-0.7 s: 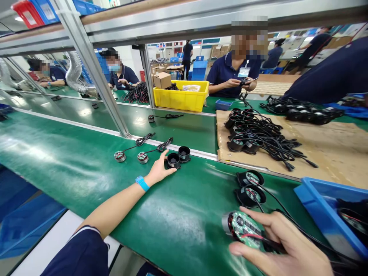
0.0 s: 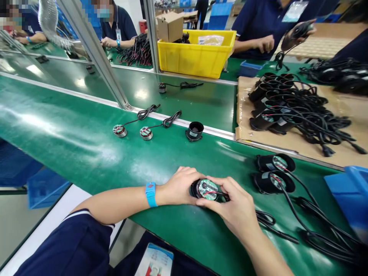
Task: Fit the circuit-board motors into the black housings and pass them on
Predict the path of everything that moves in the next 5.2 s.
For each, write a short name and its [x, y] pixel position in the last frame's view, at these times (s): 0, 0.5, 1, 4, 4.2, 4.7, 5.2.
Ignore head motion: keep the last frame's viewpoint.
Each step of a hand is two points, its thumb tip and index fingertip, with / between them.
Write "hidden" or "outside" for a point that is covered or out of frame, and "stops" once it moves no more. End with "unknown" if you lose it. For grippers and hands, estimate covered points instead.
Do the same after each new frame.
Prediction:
circuit-board motor with cable: [208, 189] [208, 192] [204, 192] [236, 198] [240, 199] stops
round black housing: [197, 189] [198, 192] [196, 191] [233, 198] [238, 200] stops
circuit-board motor with cable: [162, 88] [162, 88] [162, 88] [162, 88] [162, 88] [162, 88] [248, 86]
left hand: [208, 207]/[207, 181] [208, 207]/[210, 184] [202, 204]/[208, 180] [241, 224]/[241, 188] [240, 233]/[244, 187] [227, 100]/[229, 86] [235, 95]/[231, 89]
right hand: [201, 200]/[209, 179] [202, 208]/[212, 178] [198, 207]/[211, 178] [307, 266]/[303, 235] [309, 267]/[317, 242] [298, 223]/[303, 217] [306, 230]/[287, 194]

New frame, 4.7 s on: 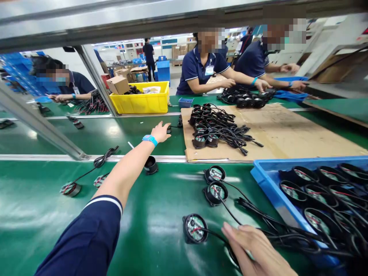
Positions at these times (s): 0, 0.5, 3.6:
circuit-board motor with cable: [168, 130] [178, 123] [136, 222]
left hand: [171, 134]/[170, 123] [176, 128]/[173, 125] [140, 222]/[139, 202]
right hand: [229, 235]/[223, 229] [227, 241]/[216, 208] unknown

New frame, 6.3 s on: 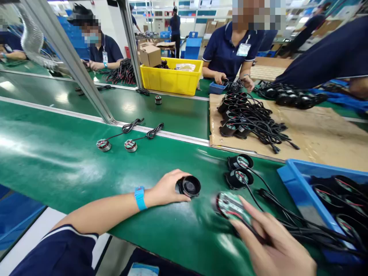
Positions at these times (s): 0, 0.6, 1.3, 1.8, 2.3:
circuit-board motor with cable: [231, 207] [193, 195] [191, 193] [185, 179] [200, 184]
round black housing: [189, 186] [184, 194] [185, 193] [187, 181] [201, 185]
left hand: [191, 201]/[192, 177] [195, 215]/[196, 188] [189, 209]/[192, 185] [192, 201]/[190, 169] [200, 200]/[199, 171]
right hand: [229, 217]/[233, 195] [199, 207]/[203, 189] [193, 209]/[199, 190] [224, 226]/[227, 211] unknown

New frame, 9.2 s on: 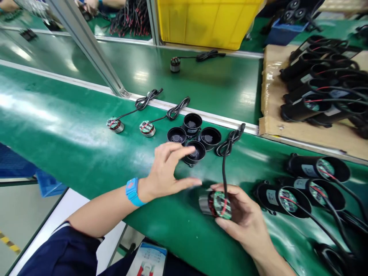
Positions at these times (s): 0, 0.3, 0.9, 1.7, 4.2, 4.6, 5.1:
circuit-board motor with cable: [217, 204] [254, 206] [198, 176] [192, 172] hidden [257, 239] [238, 210]
round black housing: [195, 153] [195, 167] [189, 175] [190, 174] hidden [246, 233] [229, 207]
circuit-board motor with cable: [175, 64] [175, 64] [175, 64] [175, 64] [279, 96] [202, 166] [195, 160]
left hand: [202, 186]/[194, 148] [201, 182]/[202, 143] [197, 197]/[200, 162] [197, 199]/[196, 160] [267, 98]/[272, 94] [204, 168]/[208, 162] [239, 235]/[244, 176]
right hand: [215, 217]/[217, 192] [261, 217]/[251, 185] [194, 184]/[202, 167] [228, 152]/[226, 145] unknown

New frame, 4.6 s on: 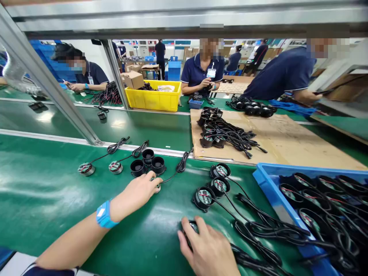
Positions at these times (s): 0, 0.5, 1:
circuit-board motor with cable: [190, 226] [181, 211] [186, 224]
round black housing: [188, 228] [178, 213] [186, 226]
left hand: [158, 186]/[161, 182] [165, 214]/[170, 181] [183, 251]/[195, 214]
right hand: [186, 230]/[185, 219] [172, 218]/[175, 208] [248, 257]/[255, 232]

